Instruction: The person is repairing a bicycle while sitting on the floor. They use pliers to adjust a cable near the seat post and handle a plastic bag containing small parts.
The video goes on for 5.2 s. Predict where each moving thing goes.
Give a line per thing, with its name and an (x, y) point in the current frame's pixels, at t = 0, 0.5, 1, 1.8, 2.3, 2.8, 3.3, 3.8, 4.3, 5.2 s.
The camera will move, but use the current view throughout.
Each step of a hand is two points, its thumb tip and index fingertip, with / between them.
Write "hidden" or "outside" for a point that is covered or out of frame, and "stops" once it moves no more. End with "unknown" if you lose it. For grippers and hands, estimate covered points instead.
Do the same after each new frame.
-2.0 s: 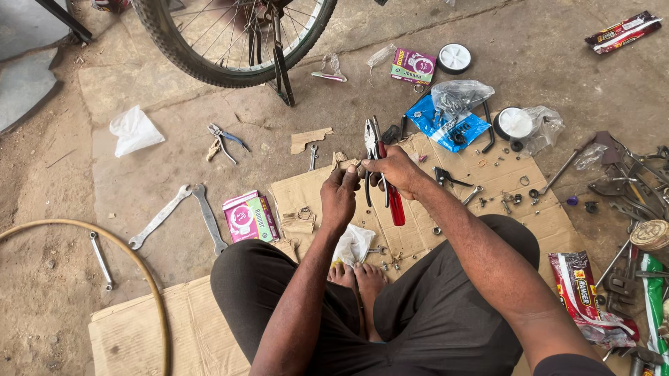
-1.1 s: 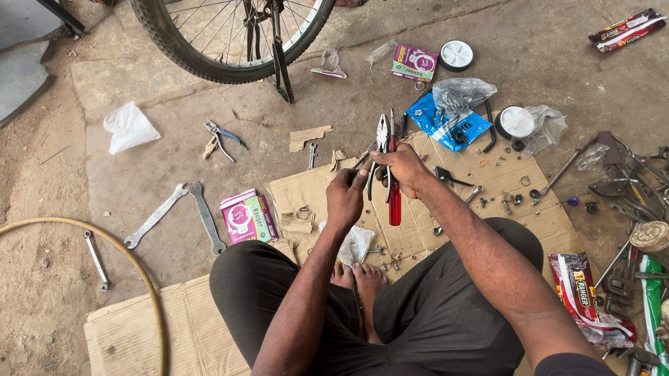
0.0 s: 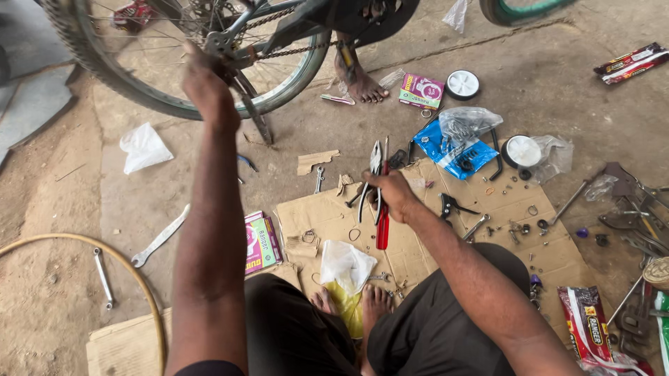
pliers and red screwdriver: (376, 193) (403, 224) (413, 216) stops
gray bicycle: (324, 21) (362, 46) (351, 66) (390, 82) (382, 120) (381, 118) (390, 112) (362, 126) stops
clear plastic parts bag: (466, 127) (466, 127) (466, 127) (466, 127) (466, 127) (466, 127) (466, 127) (466, 127) (456, 134) (439, 146)
left hand: (188, 46)/(220, 58) outside (145, 45)/(185, 38) (146, 102)/(190, 86) (119, 191)/(178, 160) (155, 191)/(170, 163) (194, 176)/(168, 179) (396, 190)/(398, 177) (341, 229)/(337, 223) (364, 212)/(362, 206)
right hand: (367, 174)/(364, 182) (377, 224)/(382, 222) (406, 94)/(409, 91) unknown

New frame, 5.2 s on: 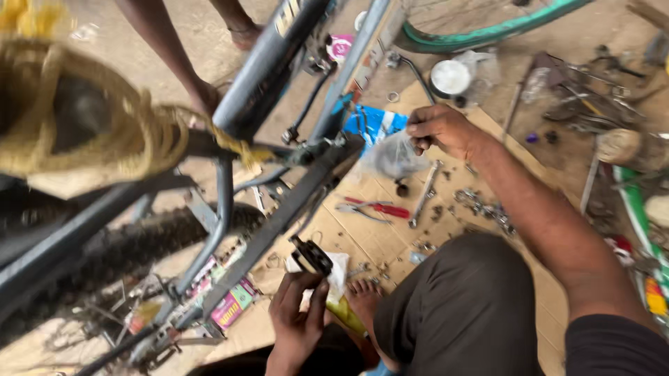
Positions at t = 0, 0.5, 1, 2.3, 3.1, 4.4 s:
clear plastic parts bag: (393, 157) (338, 330) (305, 314) (331, 294) (322, 267) (333, 278)
left hand: (323, 284)/(318, 278) (336, 299)/(334, 301) (267, 303)/(291, 298) (305, 303)/(306, 301) (325, 304)/(311, 303) (329, 281)/(325, 301)
right hand: (412, 128)/(412, 132) (319, 285)/(324, 280) (337, 308)/(341, 297) (343, 279)/(337, 269) (354, 270)/(353, 266) (331, 270)/(346, 270)

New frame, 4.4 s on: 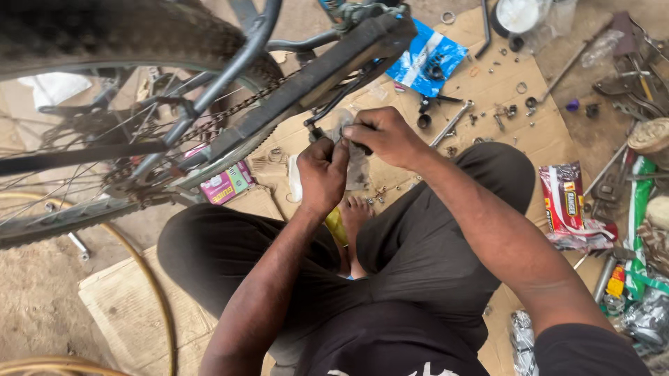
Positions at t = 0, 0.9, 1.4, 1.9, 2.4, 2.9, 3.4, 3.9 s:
clear plastic parts bag: (347, 146) (340, 178) (381, 188) (389, 162) (353, 202) (381, 168) (362, 137) (363, 137)
left hand: (345, 143)/(336, 165) (312, 145)/(307, 146) (374, 174)/(366, 167) (380, 171)/(370, 179) (342, 152)/(323, 172) (336, 141)/(348, 129) (345, 141)/(371, 143) (354, 148)/(369, 148)
right hand: (348, 134)/(360, 141) (359, 196)/(371, 188) (381, 183)/(393, 170) (395, 142)/(402, 129) (360, 197)/(362, 196) (422, 117)/(420, 135) (377, 161)/(380, 117) (377, 132)/(388, 134)

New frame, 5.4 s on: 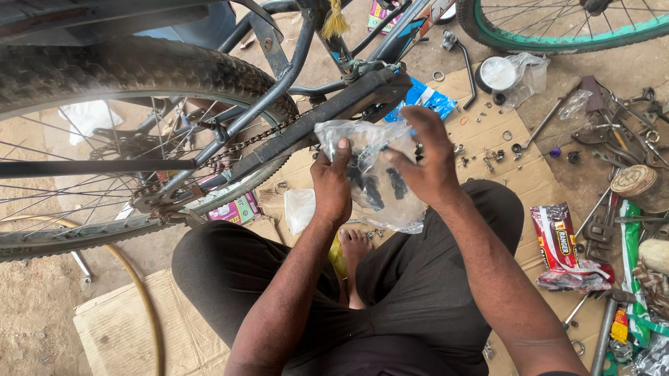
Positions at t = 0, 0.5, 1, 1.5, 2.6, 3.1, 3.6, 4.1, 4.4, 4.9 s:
clear plastic parts bag: (376, 172) (382, 177) (383, 161) (382, 166) (374, 158) (352, 143) (385, 144) (368, 144) (409, 130) (331, 127)
black brake caliper: hidden hidden hidden hidden hidden hidden hidden (391, 148) (424, 133) (446, 131)
left hand: (343, 141)/(353, 147) (367, 145)/(373, 144) (352, 141)/(330, 127) (367, 155)/(363, 149) (340, 140)/(341, 143) (312, 139)/(322, 137) (352, 154)/(359, 134) (314, 138)/(322, 149) (345, 154)/(348, 133) (268, 143)/(272, 129)
right hand: (391, 154)/(397, 131) (393, 145)/(398, 134) (394, 154)/(389, 145) (397, 155)/(389, 146) (419, 145)/(410, 146) (389, 169)/(382, 152) (399, 152)/(393, 146) (426, 145)/(421, 132) (463, 123)/(446, 119) (478, 125)/(475, 127)

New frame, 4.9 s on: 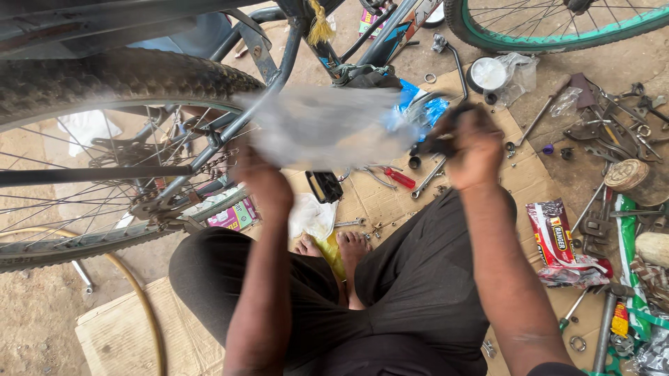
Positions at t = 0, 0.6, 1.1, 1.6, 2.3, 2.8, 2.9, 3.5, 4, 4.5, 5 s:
clear plastic parts bag: (324, 127) (339, 182) (350, 223) stops
black brake caliper: (437, 127) (418, 146) (438, 155) stops
small steel wrench: hidden hidden hidden hidden hidden hidden hidden (380, 159) (368, 127) (333, 89) (319, 86)
left hand: (262, 145)/(265, 131) (387, 230)/(389, 203) (250, 149)/(237, 142) (216, 154)/(202, 146) (304, 122)/(281, 101) (297, 124)/(292, 111) (303, 130)/(298, 128) (292, 101)/(244, 47) (294, 104)/(253, 45) (300, 103)/(258, 50) (292, 116)/(265, 51)
right hand: (468, 121)/(466, 123) (421, 143)/(425, 116) (337, 168)/(342, 164) (312, 156)/(313, 148) (321, 155)/(322, 149) (334, 145)/(335, 141) (335, 143)/(336, 140) (396, 156)/(397, 155) (378, 130)/(365, 128) (338, 97)/(331, 94) (317, 84)/(311, 83)

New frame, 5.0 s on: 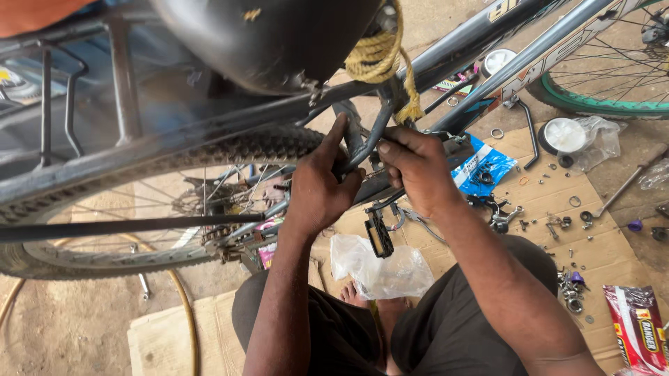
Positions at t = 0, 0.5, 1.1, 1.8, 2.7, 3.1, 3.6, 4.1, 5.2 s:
small steel wrench: (383, 146) (375, 159) (373, 165) (369, 166) hidden hidden (387, 133) hidden hidden
left hand: (355, 173)/(338, 112) (359, 176)/(335, 117) (375, 173)/(333, 116) (363, 148)/(339, 112) (361, 148)/(347, 114) (367, 159)/(336, 116) (370, 163)/(333, 117) (371, 162)/(334, 116) (356, 148)/(338, 115)
right hand: (382, 144)/(375, 141) (377, 150)/(373, 154) (377, 145)/(373, 142) (377, 137)/(375, 140) (353, 161)/(361, 157) (372, 166)/(366, 157) (399, 140)/(389, 139) (388, 133)/(387, 139) (365, 168)/(362, 157)

